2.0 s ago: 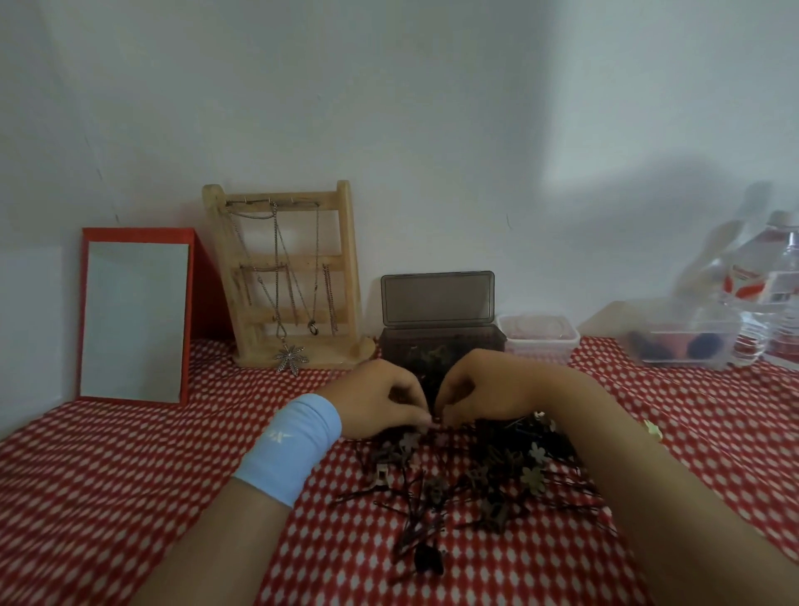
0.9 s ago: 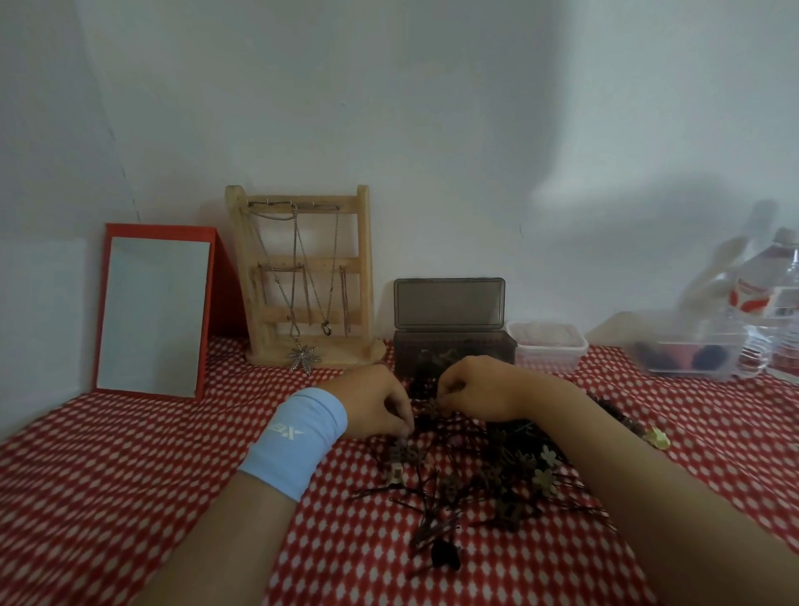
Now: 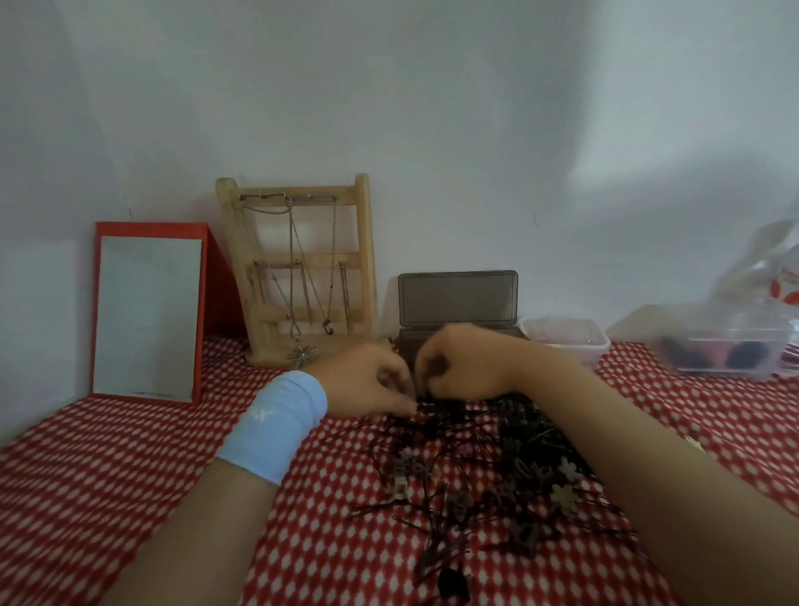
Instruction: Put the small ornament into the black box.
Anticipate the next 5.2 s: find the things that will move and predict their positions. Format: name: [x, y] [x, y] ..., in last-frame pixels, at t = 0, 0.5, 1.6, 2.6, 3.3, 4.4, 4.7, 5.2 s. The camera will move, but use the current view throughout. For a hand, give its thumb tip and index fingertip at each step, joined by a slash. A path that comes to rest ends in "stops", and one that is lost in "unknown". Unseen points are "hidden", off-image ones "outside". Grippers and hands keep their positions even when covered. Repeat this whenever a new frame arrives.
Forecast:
left hand: [419, 406]/[417, 401] [411, 462]/[410, 457] [416, 402]/[422, 398] [435, 428]/[429, 421] [542, 550]/[551, 513] [505, 431]/[506, 418] [466, 383]/[471, 372] [454, 336]/[452, 300]
right hand: [428, 387]/[417, 395] [427, 441]/[427, 431] [453, 371]/[442, 365] [451, 431]/[443, 426] [517, 432]/[493, 426] [530, 471]/[522, 460] [509, 405]/[501, 404] [476, 315]/[463, 307]

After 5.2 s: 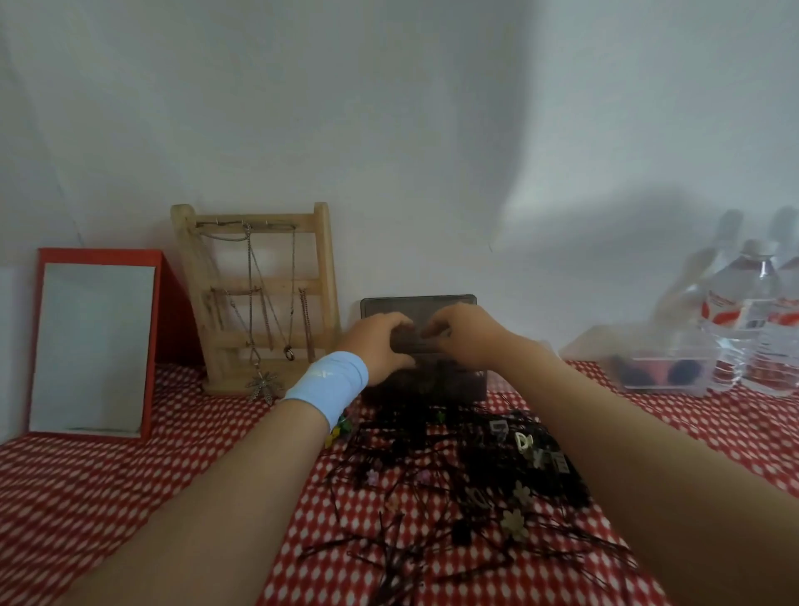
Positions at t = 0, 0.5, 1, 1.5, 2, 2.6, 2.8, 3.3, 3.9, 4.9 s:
left hand: [414, 361]/[412, 325] [474, 479]/[487, 470] [482, 503]/[480, 474] [532, 536]/[529, 509] [486, 474]/[484, 460] [449, 398]/[463, 398] [448, 396]/[452, 392] [421, 355]/[430, 342] [442, 356]/[435, 335] [414, 342]/[415, 332]
right hand: [435, 339]/[424, 331] [479, 446]/[467, 449] [518, 508]/[488, 483] [553, 449]/[514, 443] [518, 494]/[499, 470] [495, 435]/[479, 420] [492, 432]/[465, 403] [445, 377]/[446, 375] [428, 334]/[436, 347] [431, 337]/[427, 328]

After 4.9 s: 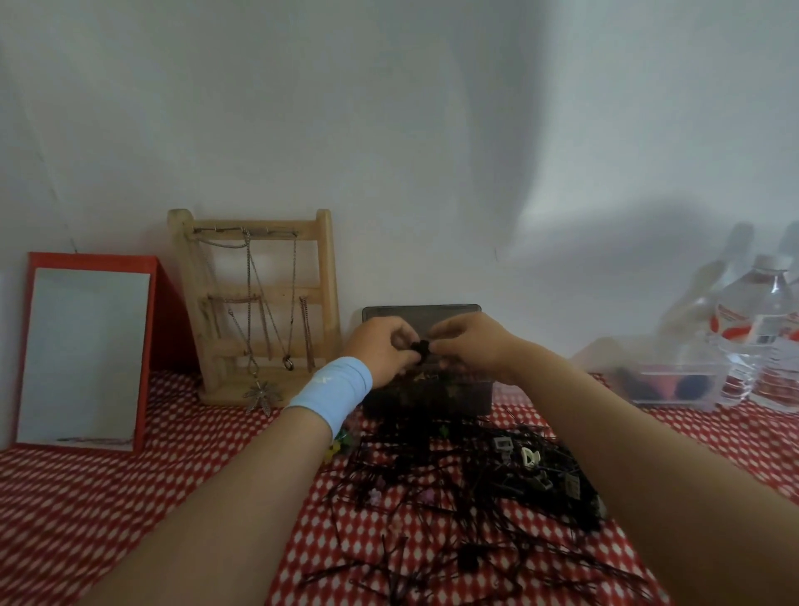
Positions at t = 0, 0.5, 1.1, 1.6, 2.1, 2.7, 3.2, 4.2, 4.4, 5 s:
tiny lilac flower clip: [375, 496] [375, 496] hidden hidden hidden hidden [316, 409] hidden hidden hidden
left hand: [418, 354]/[419, 344] [394, 396]/[404, 386] [386, 480]/[394, 471] [385, 479]/[391, 467] [377, 453]/[390, 446] [388, 493]/[394, 480] [323, 422]/[327, 404] [362, 451]/[374, 448] [374, 447]/[383, 431] [339, 411]/[340, 403]
right hand: [434, 349]/[431, 340] [429, 398]/[420, 402] [443, 435]/[428, 437] [387, 493]/[382, 490] [394, 534]/[380, 527] [399, 442]/[395, 444] [350, 405]/[345, 403] [399, 462]/[387, 458] [407, 456]/[397, 446] [352, 405]/[345, 394]

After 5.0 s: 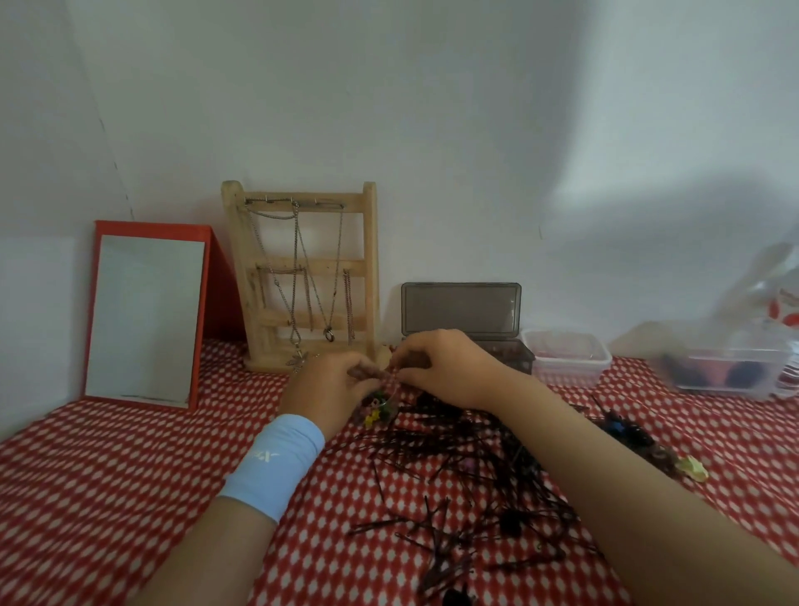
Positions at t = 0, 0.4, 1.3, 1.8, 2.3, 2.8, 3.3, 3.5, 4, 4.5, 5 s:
tiny pink flower clip: [466, 465] [466, 465] [461, 462] [442, 422] hidden hidden hidden hidden hidden hidden hidden
left hand: [382, 378]/[382, 371] [406, 372]/[411, 371] [470, 456]/[472, 451] [444, 409]/[443, 408] [390, 375]/[396, 370] [434, 378]/[443, 369] [411, 388]/[429, 383] [431, 384]/[438, 379] [419, 354]/[435, 341] [441, 336]/[451, 322] [492, 418]/[495, 403]
right hand: [396, 373]/[387, 362] [456, 407]/[442, 404] [482, 408]/[471, 414] [474, 413]/[465, 408] [458, 383]/[441, 376] [456, 334]/[444, 330] [454, 409]/[431, 384] [444, 411]/[441, 386] [465, 345]/[448, 345] [488, 343]/[478, 340] [499, 412]/[491, 410]

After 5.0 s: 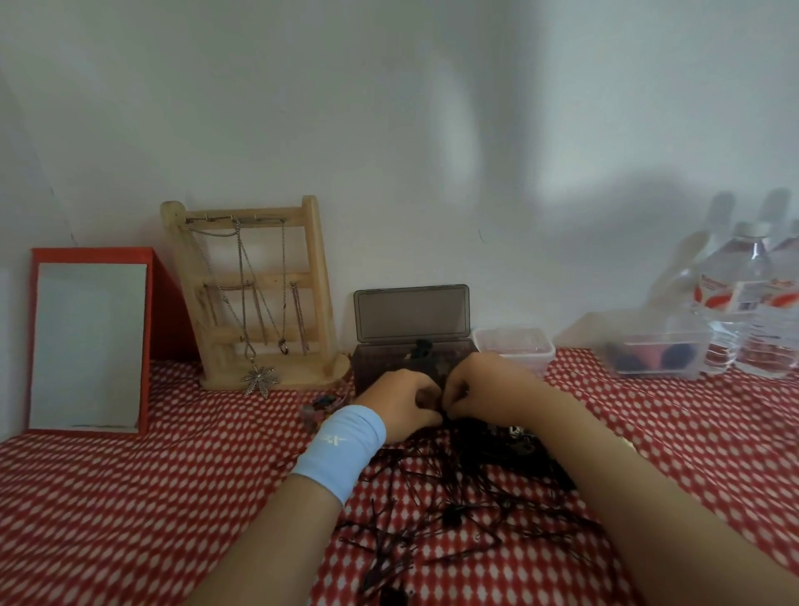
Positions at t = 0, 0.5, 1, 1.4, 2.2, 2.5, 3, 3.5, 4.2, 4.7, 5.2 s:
left hand: [440, 417]/[443, 403] [432, 409]/[427, 393] [451, 399]/[444, 410] [458, 519]/[468, 498] [362, 367]/[369, 402] [345, 352]/[351, 339] [380, 337]/[383, 321] [375, 397]/[377, 393] [429, 512]/[438, 506] [477, 409]/[502, 424] [531, 450]/[540, 434]
right hand: [447, 410]/[439, 410] [467, 401]/[458, 396] [462, 409]/[460, 406] [457, 421]/[446, 442] [387, 408]/[380, 402] [389, 359]/[387, 355] [403, 349]/[397, 343] [391, 376]/[382, 374] [495, 406]/[479, 408] [516, 430]/[494, 420] [542, 411]/[528, 416]

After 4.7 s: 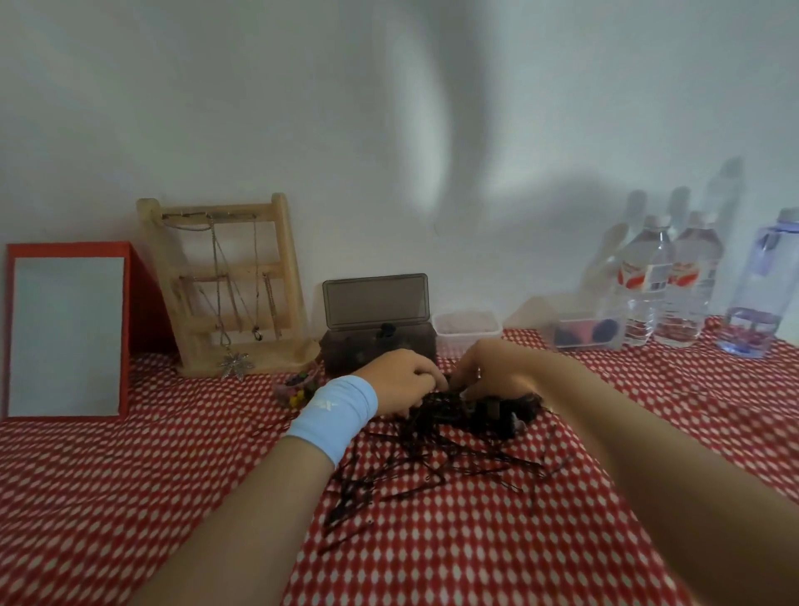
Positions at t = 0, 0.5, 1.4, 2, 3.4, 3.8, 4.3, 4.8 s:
left hand: [428, 375]/[450, 387] [474, 408]/[483, 395] [445, 371]/[450, 356] [481, 409]/[501, 401] [374, 325]/[381, 298] [425, 330]/[431, 315] [503, 374]/[509, 378] [512, 382]/[506, 382]
right hand: [464, 394]/[447, 388] [485, 376]/[472, 379] [480, 377]/[463, 370] [511, 401]/[505, 401] [396, 326]/[387, 309] [445, 320]/[432, 321] [546, 396]/[529, 382] [559, 376]/[532, 374]

